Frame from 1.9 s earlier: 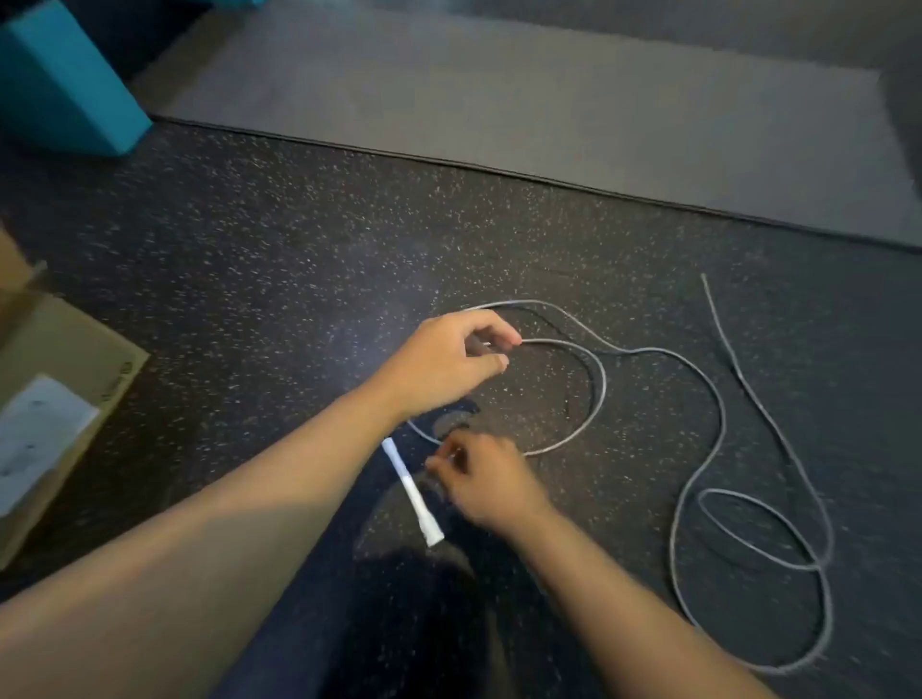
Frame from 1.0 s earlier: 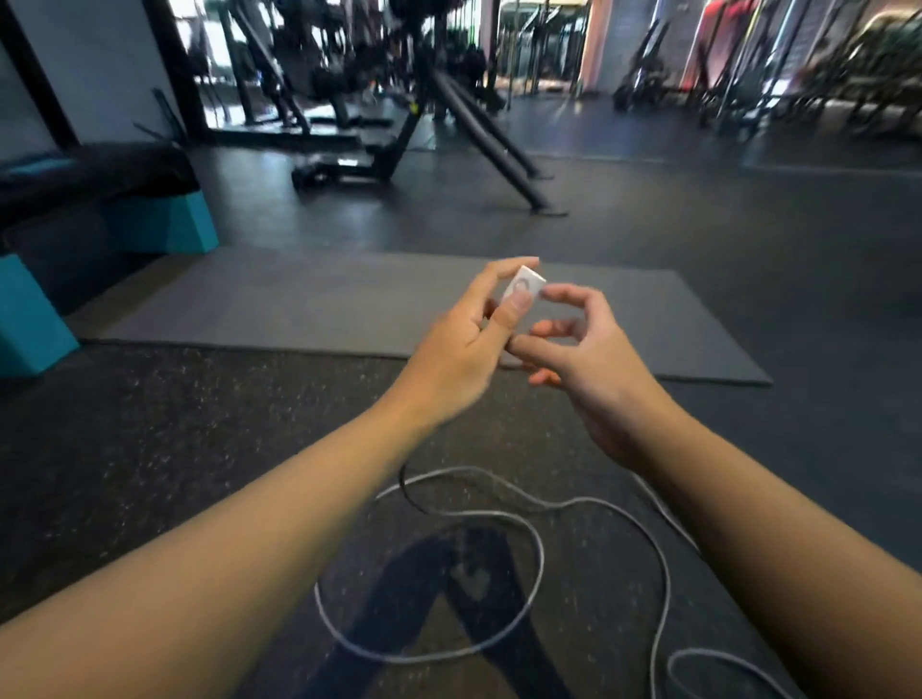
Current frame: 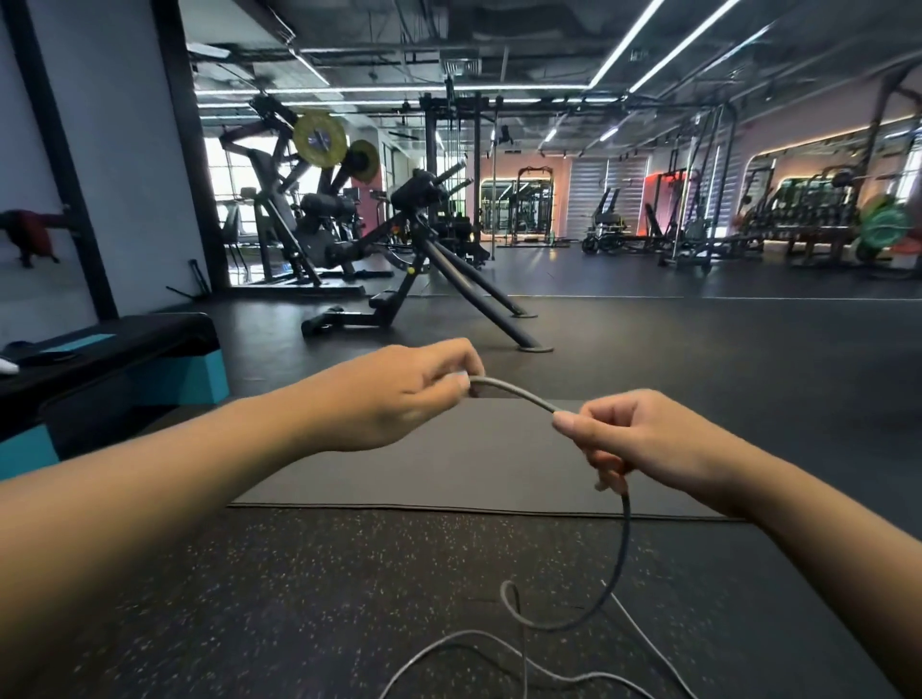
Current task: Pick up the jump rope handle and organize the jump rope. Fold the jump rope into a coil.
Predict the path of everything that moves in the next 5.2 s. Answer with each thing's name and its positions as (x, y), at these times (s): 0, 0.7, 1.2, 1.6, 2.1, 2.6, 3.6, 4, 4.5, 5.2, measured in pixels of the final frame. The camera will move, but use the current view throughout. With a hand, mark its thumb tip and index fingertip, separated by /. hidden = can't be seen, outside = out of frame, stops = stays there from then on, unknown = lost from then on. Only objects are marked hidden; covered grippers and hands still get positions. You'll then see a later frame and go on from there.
gray jump rope with white handle: (605, 490) (460, 348) (466, 400) (483, 364) (482, 286) (468, 369) (481, 253) (489, 297) (509, 339) (516, 386)
left hand: (477, 374)/(476, 387) (370, 323)/(365, 324) (548, 337)/(491, 363) (471, 233)/(471, 301) (387, 252)/(413, 287) (569, 277)/(515, 326) (367, 224)/(406, 254) (449, 281)/(425, 194) (540, 236)/(512, 238) (548, 299)/(487, 339)
right hand: (557, 417)/(598, 454) (499, 357)/(485, 340) (490, 368)/(512, 327) (549, 340)/(567, 385) (551, 305)/(533, 328) (510, 319)/(514, 336) (483, 314)/(481, 279) (520, 254)/(511, 305) (497, 310)/(510, 330) (507, 335)/(530, 335)

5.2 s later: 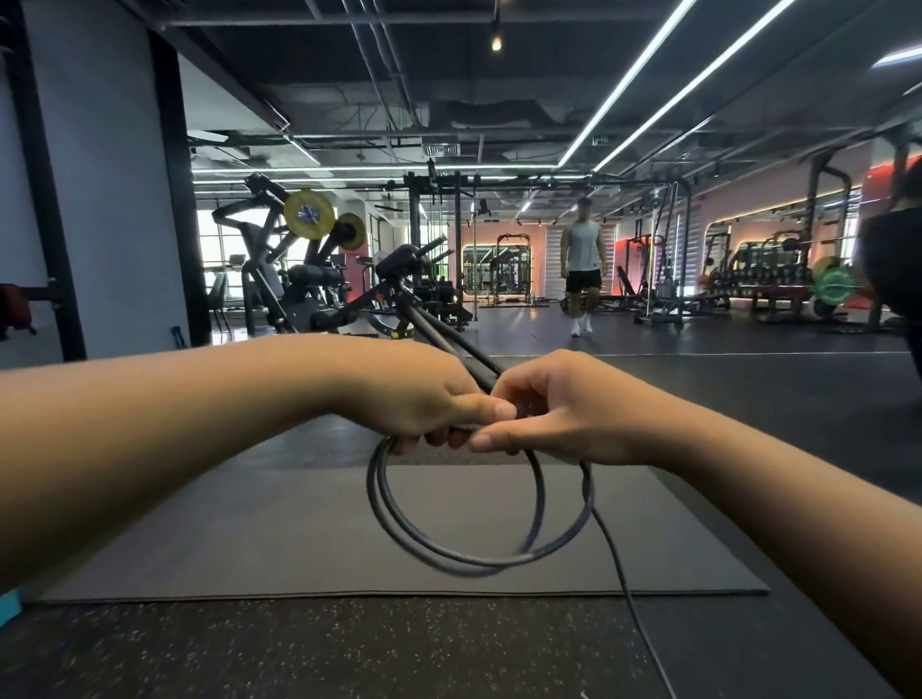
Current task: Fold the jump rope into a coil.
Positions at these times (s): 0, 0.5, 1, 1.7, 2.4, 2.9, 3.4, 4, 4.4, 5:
gray jump rope with white handle: (483, 497) (413, 371) (452, 305) (448, 306) (415, 343) (464, 446) (444, 467) (416, 486) (411, 435) (421, 301)
left hand: (512, 405)/(457, 442) (395, 323)/(357, 363) (400, 292)/(449, 312) (420, 329)/(379, 314) (363, 371)/(399, 370) (449, 384)/(522, 286) (424, 414)/(423, 421) (457, 446)/(401, 464) (400, 355)/(366, 416) (382, 306)/(453, 315)
right hand: (475, 443)/(498, 437) (560, 348)/(592, 397) (498, 303)/(440, 324) (487, 305)/(509, 339) (436, 333)/(420, 382) (442, 408)/(468, 423) (441, 431)/(473, 435) (489, 436)/(512, 438) (536, 390)/(584, 416) (434, 345)/(429, 344)

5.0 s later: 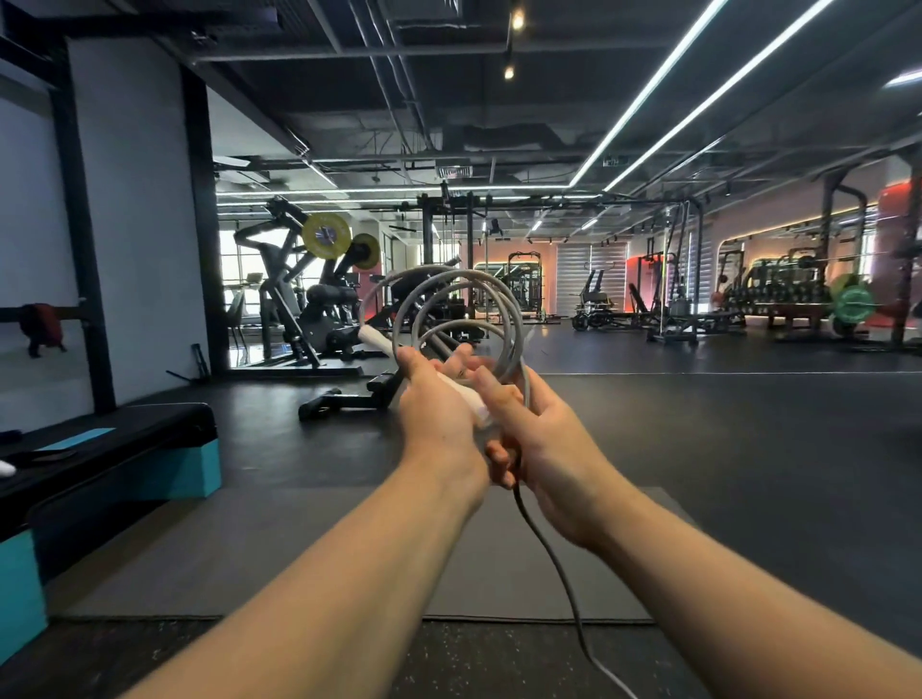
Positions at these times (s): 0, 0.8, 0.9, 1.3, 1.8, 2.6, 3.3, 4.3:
gray jump rope with white handle: (454, 334) (493, 370) (500, 375) (535, 399) (512, 384) (525, 457) (411, 451) (495, 310)
left hand: (416, 338)/(483, 346) (509, 361)/(488, 338) (523, 363)/(513, 359) (584, 436)/(520, 404) (558, 402)/(504, 398) (526, 416)/(525, 413) (433, 426)/(400, 422) (502, 335)/(542, 355)
right hand: (468, 378)/(461, 374) (529, 338)/(552, 369) (528, 327)/(551, 357) (530, 328)/(541, 353) (510, 335)/(517, 377) (521, 429)/(533, 417) (565, 373)/(630, 396) (505, 338)/(491, 354)

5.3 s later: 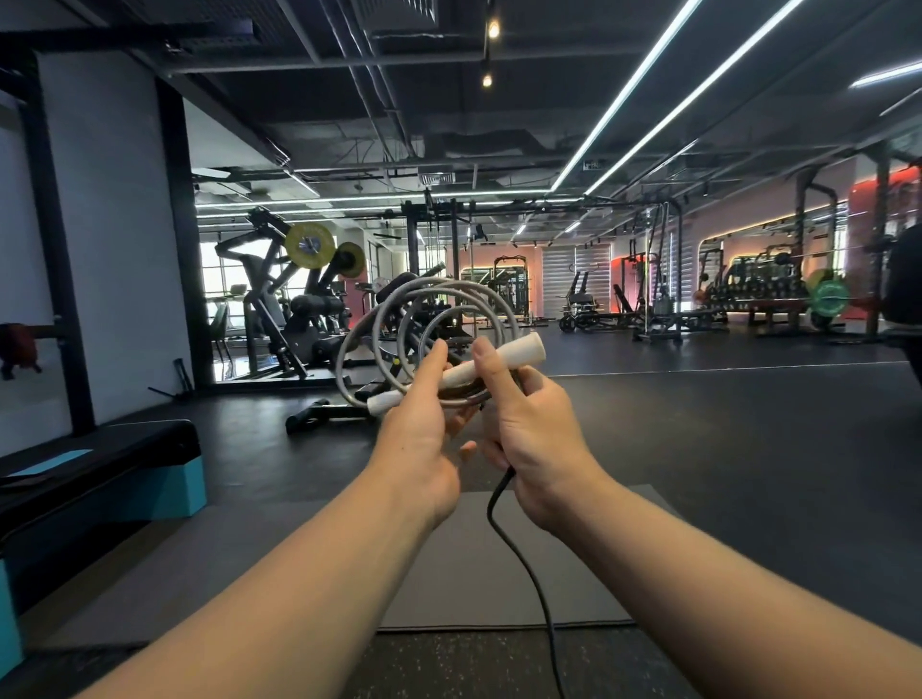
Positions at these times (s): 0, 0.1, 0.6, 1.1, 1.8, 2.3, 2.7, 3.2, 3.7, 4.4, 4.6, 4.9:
gray jump rope with white handle: (436, 349) (436, 348) (471, 441) (482, 461) (394, 398) (453, 304) (454, 333) (455, 392) (462, 463) (463, 473) (468, 478) (441, 465)
left hand: (452, 335)/(483, 367) (445, 353)/(464, 381) (527, 344)/(518, 346) (517, 385)/(477, 406) (380, 306)/(401, 355) (393, 302)/(461, 337) (405, 340)/(465, 367) (401, 345)/(329, 285) (532, 405)/(488, 416) (499, 483)/(487, 452) (516, 462)/(501, 451) (478, 456)/(469, 438)
right hand: (479, 348)/(475, 376) (477, 343)/(473, 376) (454, 401)/(465, 391) (473, 421)/(493, 416) (569, 379)/(622, 406) (451, 335)/(438, 353) (451, 361)/(432, 374) (442, 397)/(468, 430) (468, 451)/(502, 454) (472, 441)/(470, 374) (471, 428)/(476, 360) (487, 388)/(503, 408)

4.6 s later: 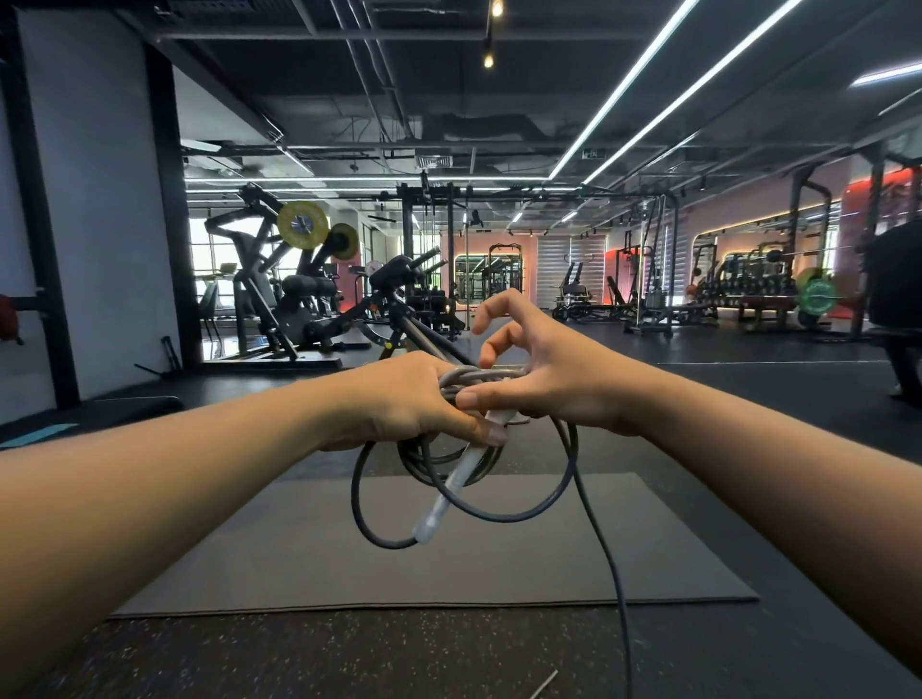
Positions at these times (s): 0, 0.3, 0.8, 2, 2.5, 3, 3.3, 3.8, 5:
gray jump rope with white handle: (461, 454) (434, 440) (383, 288) (434, 402) (435, 454) (384, 405) (425, 311) (438, 313) (444, 445)
left hand: (509, 438)/(494, 429) (472, 431)/(463, 414) (373, 243)/(361, 273) (461, 384)/(501, 272) (498, 429)/(472, 413) (424, 330)/(405, 376) (358, 232)/(373, 290) (401, 306)/(441, 347) (466, 399)/(437, 410)
right hand: (465, 404)/(472, 338) (483, 365)/(497, 387) (487, 385)/(488, 381) (453, 365)/(471, 373) (467, 389)/(480, 406) (538, 377)/(597, 394) (504, 373)/(491, 364) (443, 317)/(433, 346) (466, 370)/(472, 374)

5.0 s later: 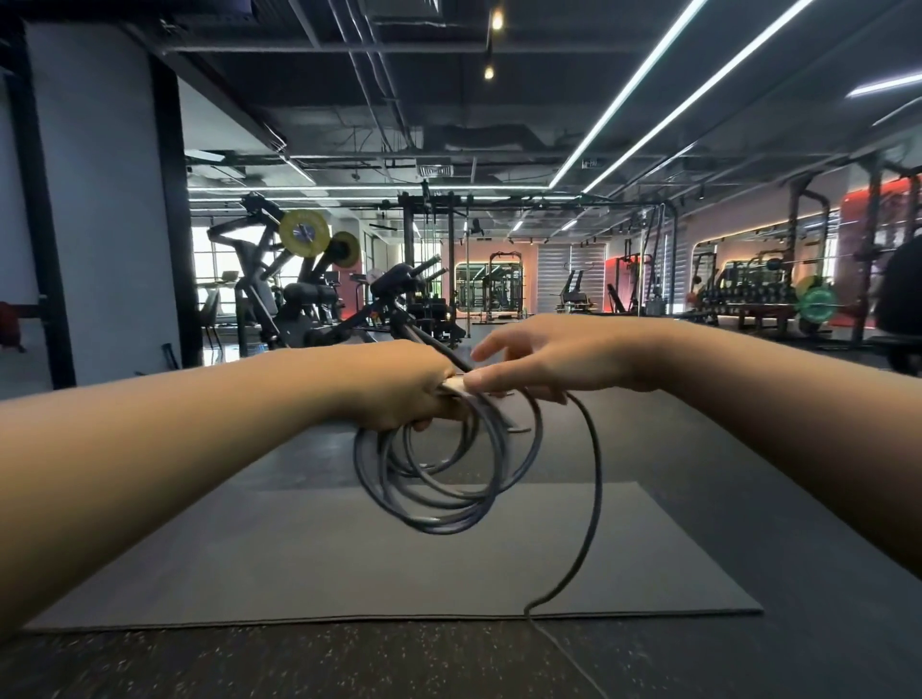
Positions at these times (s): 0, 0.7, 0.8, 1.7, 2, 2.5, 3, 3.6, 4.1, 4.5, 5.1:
gray jump rope with white handle: (444, 454) (391, 367) (407, 326) (433, 297) (485, 413) (495, 439) (487, 460) (371, 430) (431, 309) (464, 309) (440, 456)
left hand: (466, 408)/(437, 419) (377, 326)/(381, 356) (380, 312)/(394, 332) (454, 318)/(433, 351) (463, 365)/(561, 248) (485, 386)/(484, 353) (489, 386)/(490, 349) (350, 382)/(346, 386) (424, 333)/(448, 348) (455, 310)/(498, 349) (508, 430)/(538, 292)
right hand: (466, 379)/(472, 383) (519, 357)/(520, 369) (493, 355)/(484, 369) (456, 309)/(459, 343) (467, 352)/(482, 368) (475, 397)/(486, 387) (475, 414)/(478, 404) (540, 335)/(593, 357) (453, 358)/(453, 364) (460, 357)/(451, 359) (487, 404)/(490, 394)

